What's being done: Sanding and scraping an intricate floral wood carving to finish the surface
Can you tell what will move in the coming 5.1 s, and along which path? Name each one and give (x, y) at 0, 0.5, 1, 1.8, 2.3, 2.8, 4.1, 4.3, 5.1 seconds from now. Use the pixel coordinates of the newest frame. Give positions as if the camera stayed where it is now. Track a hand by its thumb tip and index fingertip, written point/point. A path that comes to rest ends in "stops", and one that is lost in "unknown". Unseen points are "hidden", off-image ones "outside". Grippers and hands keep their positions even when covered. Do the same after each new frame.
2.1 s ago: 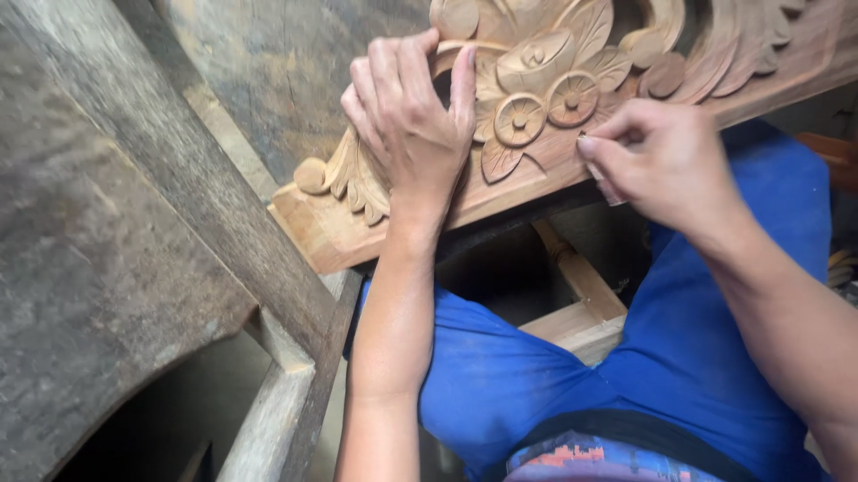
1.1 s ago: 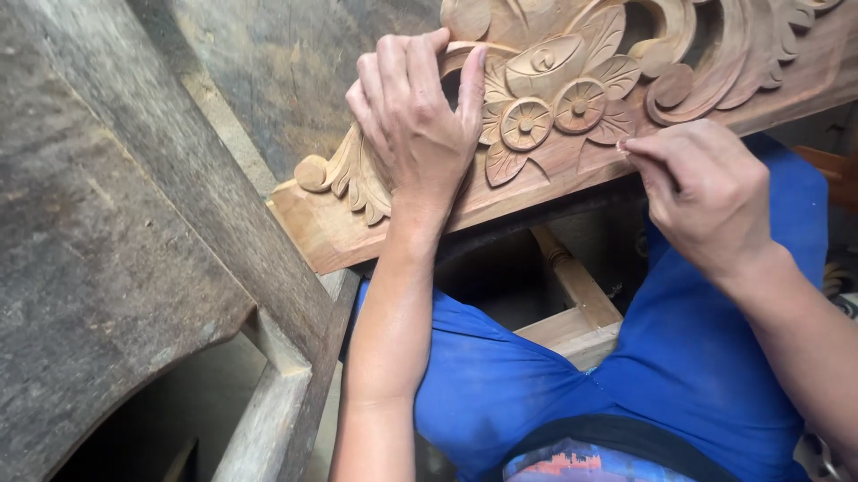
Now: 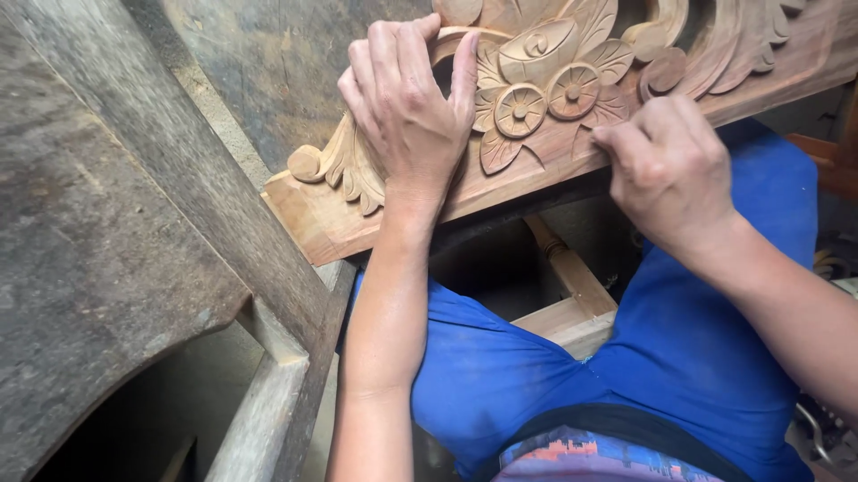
small reddish folded sandpaper: (594, 138) (582, 130) (578, 139) (700, 154) (647, 118) (645, 109) (677, 114) (660, 86) (658, 101)
left hand: (471, 33)/(435, 28) (475, 30)/(436, 29) (474, 32)/(436, 30) (484, 32)/(449, 12) (473, 40)/(438, 31) (474, 34)/(442, 20) (491, 75)/(457, 15) (488, 73)/(455, 9) (482, 73)/(447, 12)
right hand: (599, 123)/(623, 144) (589, 123)/(606, 143) (599, 127)/(595, 141) (697, 123)/(699, 113) (662, 108)/(663, 115) (651, 87)/(659, 102) (686, 99)/(688, 120) (671, 80)/(686, 108) (666, 71)/(673, 80)

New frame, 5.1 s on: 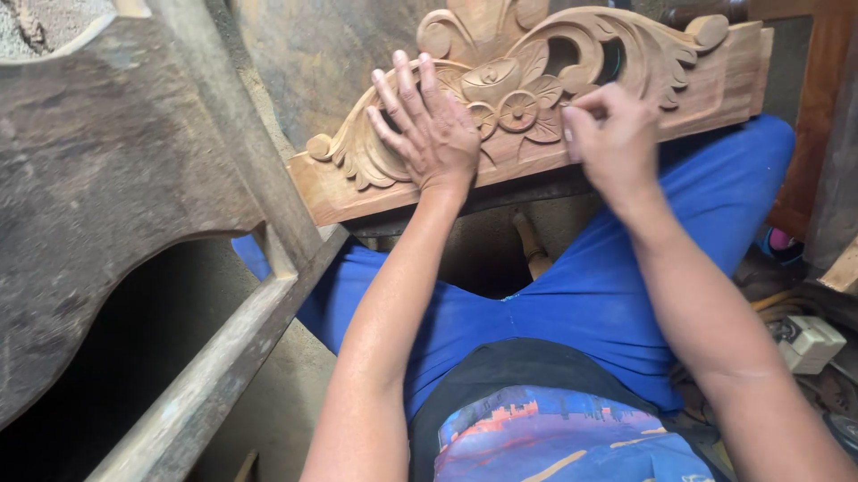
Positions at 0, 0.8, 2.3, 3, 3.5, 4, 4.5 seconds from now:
small reddish folded sandpaper: (568, 131) (659, 187) hidden hidden hidden hidden hidden
dark sandpaper with yellow backing: hidden hidden (581, 251) (548, 104) (579, 127) (594, 140) (517, 189)
left hand: (446, 98)/(420, 56) (459, 92)/(452, 51) (573, 255)/(572, 241) (446, 79)/(418, 62) (445, 76)/(418, 56) (442, 80)/(427, 62) (517, 152)/(519, 144)
right hand: (574, 111)/(579, 117) (667, 177)/(667, 177) (570, 269)/(583, 261) (585, 125)/(557, 88) (595, 153)/(573, 126) (582, 135)/(585, 133) (516, 161)/(527, 148)

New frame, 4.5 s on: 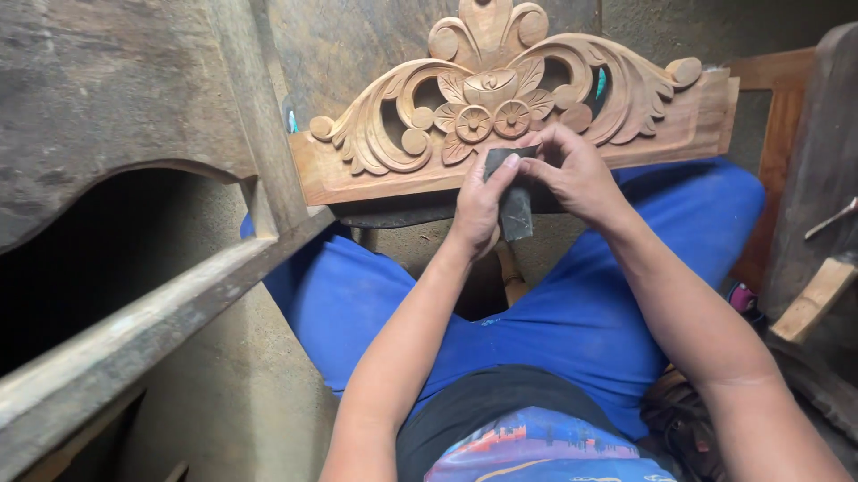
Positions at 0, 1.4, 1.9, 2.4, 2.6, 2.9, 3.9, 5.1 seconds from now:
dark sandpaper with yellow backing: (511, 187) (552, 128) (555, 125) (556, 118) (557, 121) (546, 126) (557, 129) (545, 223)
left hand: (515, 153)/(518, 147) (555, 123)/(549, 127) (556, 125)/(546, 135) (554, 122)/(549, 132) (555, 123)/(551, 127) (553, 140)/(540, 142) (550, 136)/(546, 138) (542, 208)/(537, 210)
right hand: (514, 158)/(526, 148) (584, 74)/(616, 50) (580, 78)/(611, 54) (582, 76)/(614, 53) (583, 73)/(616, 49) (581, 74)/(612, 51) (643, 7)/(656, 23) (688, 15)/(696, 3)

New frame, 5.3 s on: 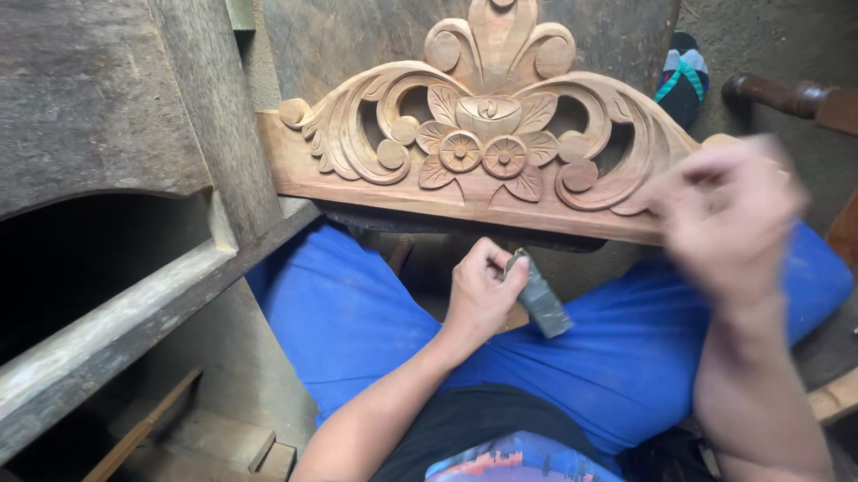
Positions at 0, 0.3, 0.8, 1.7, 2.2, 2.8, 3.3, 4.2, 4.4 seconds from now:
dark sandpaper with yellow backing: (538, 293) (550, 273) (530, 327) (548, 168) (541, 178) (533, 174) (556, 195) (564, 172) (499, 255)
left hand: (526, 262)/(506, 275) (545, 281)/(540, 258) (518, 314)/(513, 315) (456, 108)/(444, 101) (455, 109)/(443, 97) (456, 109)/(444, 97) (457, 111)/(446, 100) (462, 112)/(451, 102) (466, 112)/(458, 102)
right hand: (653, 188)/(683, 173) (548, 295)/(549, 288) (515, 324)/(530, 320) (550, 179)/(556, 188) (542, 186)/(536, 184) (541, 184)/(535, 183) (557, 209)/(552, 201) (537, 198)/(525, 181) (497, 270)/(482, 261)

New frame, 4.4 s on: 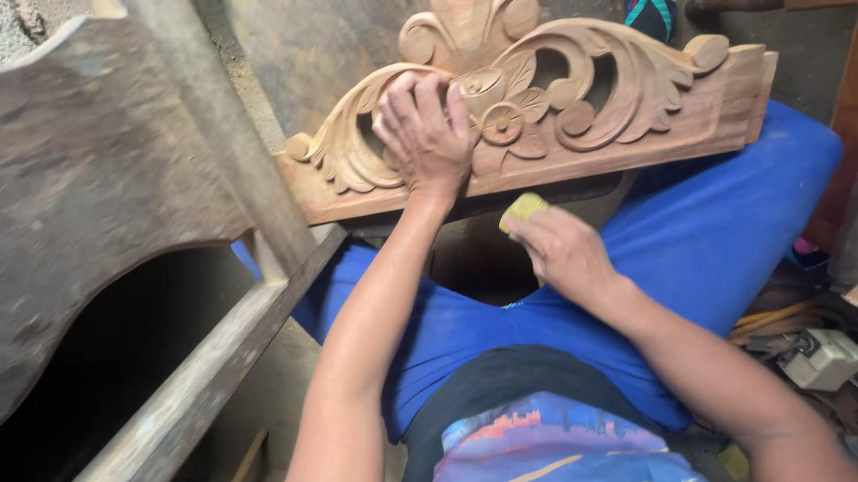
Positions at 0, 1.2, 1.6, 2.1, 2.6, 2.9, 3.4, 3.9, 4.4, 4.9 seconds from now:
dark sandpaper with yellow backing: (523, 212) (582, 223) (605, 253) (514, 173) (420, 90) (421, 91) (420, 85) (421, 74) (422, 73) (418, 85)
wide chisel with wooden handle: hidden hidden hidden hidden (796, 334) (674, 202) (603, 229) (612, 218) (617, 214) (643, 178)
left hand: (454, 86)/(443, 80) (577, 162)/(568, 153) (583, 225)/(578, 216) (421, 104)/(411, 93) (422, 91)/(413, 50) (422, 89)/(413, 52) (425, 84)/(414, 45) (427, 67)/(413, 40) (426, 66)/(415, 40) (423, 86)/(411, 46)
right hand: (525, 227)/(508, 222) (582, 242)/(575, 239) (606, 227)/(602, 226) outside (856, 278)/(825, 243) (663, 262)/(679, 217) (606, 268)/(598, 249) (616, 253)/(601, 237) (621, 248)/(604, 237) (645, 223)/(665, 176)

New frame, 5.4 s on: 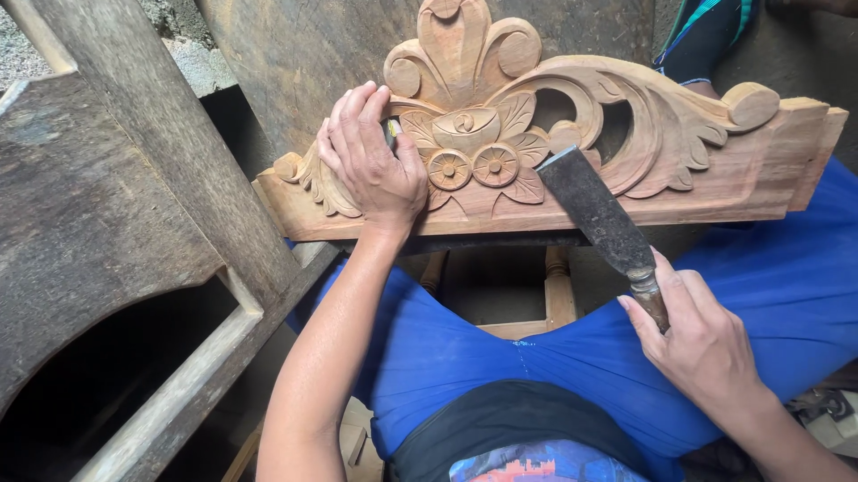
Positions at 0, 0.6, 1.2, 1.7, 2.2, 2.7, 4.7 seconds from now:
dark sandpaper with yellow backing: (391, 131) (392, 133) (393, 133) (393, 136) (399, 125) (403, 118) hidden
wide chisel with wooden handle: (626, 252) (647, 257) (622, 254) (645, 283) (607, 282) (604, 284) hidden
left hand: (399, 138)/(385, 91) (399, 136)/(384, 94) (402, 139)/(386, 95) (399, 135)/(384, 97) (400, 124)/(395, 84) (402, 110)/(401, 78) (513, 338)/(519, 323)
right hand: (626, 301)/(650, 249) (644, 303)/(667, 258) (622, 299)/(645, 253) (626, 331)/(653, 289) (616, 324)/(606, 293) (618, 326)/(602, 298) outside

